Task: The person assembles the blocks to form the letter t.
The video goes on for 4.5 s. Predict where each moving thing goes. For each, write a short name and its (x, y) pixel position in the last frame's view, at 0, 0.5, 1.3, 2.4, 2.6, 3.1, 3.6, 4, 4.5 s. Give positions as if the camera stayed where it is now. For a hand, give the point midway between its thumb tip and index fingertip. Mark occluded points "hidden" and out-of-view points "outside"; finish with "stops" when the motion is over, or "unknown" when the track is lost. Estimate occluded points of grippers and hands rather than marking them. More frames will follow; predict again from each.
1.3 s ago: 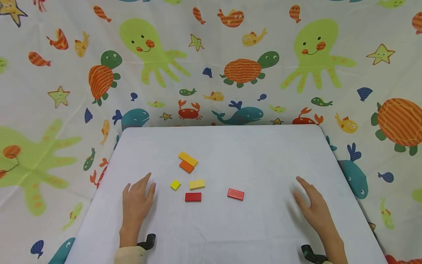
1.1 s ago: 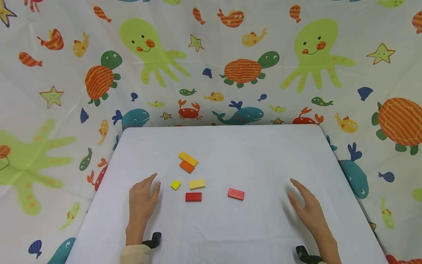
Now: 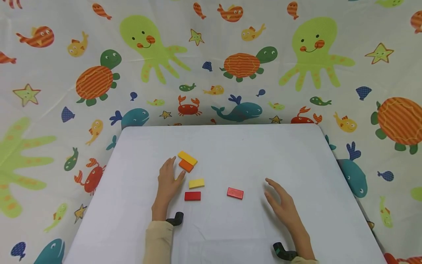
long yellow block: (187, 158) (187, 158) (188, 158) (197, 155) (199, 155) (204, 156) (206, 156) (208, 156) (211, 157)
red rectangular block: (235, 193) (235, 193) (235, 193) (234, 192) (234, 192) (234, 192) (236, 189) (238, 187) (241, 181)
left hand: (175, 165) (179, 160) (184, 158) (194, 156) (197, 156) (202, 155) (201, 154) (203, 155) (206, 156)
right hand: (263, 188) (252, 190) (239, 194) (233, 195) (233, 195) (234, 194) (235, 191) (237, 188) (240, 182)

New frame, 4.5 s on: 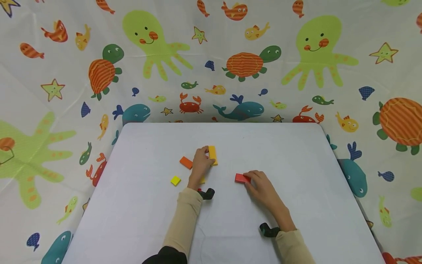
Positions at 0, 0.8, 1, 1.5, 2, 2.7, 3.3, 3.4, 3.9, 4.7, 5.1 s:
long yellow block: (213, 155) (224, 160) (225, 161) (230, 163) (233, 164) (235, 164) stops
red rectangular block: (243, 179) (245, 167) (246, 162) (245, 157) (243, 153) stops
left hand: (207, 154) (218, 159) (221, 160) (225, 162) (228, 163) (230, 163) (233, 162) (233, 161) (228, 159) (213, 159) (208, 165)
right hand: (242, 180) (245, 169) (245, 164) (243, 158) (241, 153) (240, 152) (242, 151) (243, 150) (237, 152) (234, 155) (235, 156)

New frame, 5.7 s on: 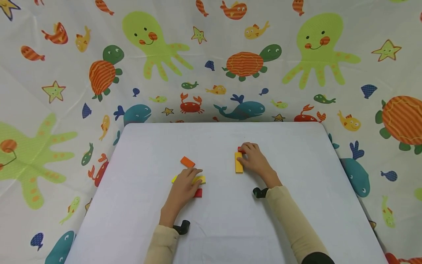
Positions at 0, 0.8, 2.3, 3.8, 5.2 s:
red rectangular block: (196, 193) (194, 192) (206, 176) (227, 146) (232, 149)
left hand: (198, 178) (198, 193) (209, 177) (230, 146) (232, 149)

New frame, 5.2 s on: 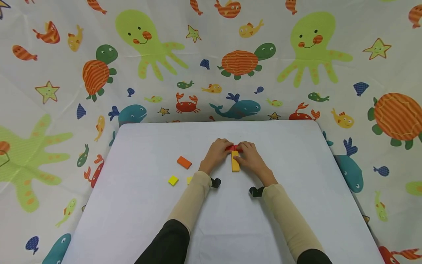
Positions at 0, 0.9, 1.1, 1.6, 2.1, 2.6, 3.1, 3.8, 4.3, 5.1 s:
left hand: (229, 148) (230, 148) (230, 148) (230, 147) (230, 147) (230, 147) (229, 147) (219, 149) stops

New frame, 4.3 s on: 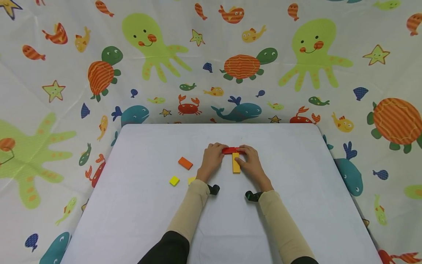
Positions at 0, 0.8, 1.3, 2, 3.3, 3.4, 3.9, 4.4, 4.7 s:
left hand: (222, 151) (223, 150) (229, 151) (227, 150) (219, 152) (216, 153) (202, 156) (189, 159) (186, 161)

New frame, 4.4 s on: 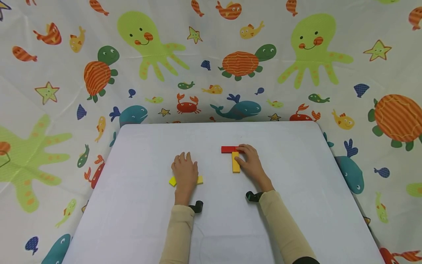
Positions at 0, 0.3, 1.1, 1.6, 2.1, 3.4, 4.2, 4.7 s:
orange rectangular block: (184, 163) (184, 163) (187, 163) (192, 155) (199, 148) (220, 138) (228, 139) (230, 138)
left hand: (188, 158) (185, 161) (184, 162) (190, 154) (197, 148) (220, 138) (228, 139) (229, 137)

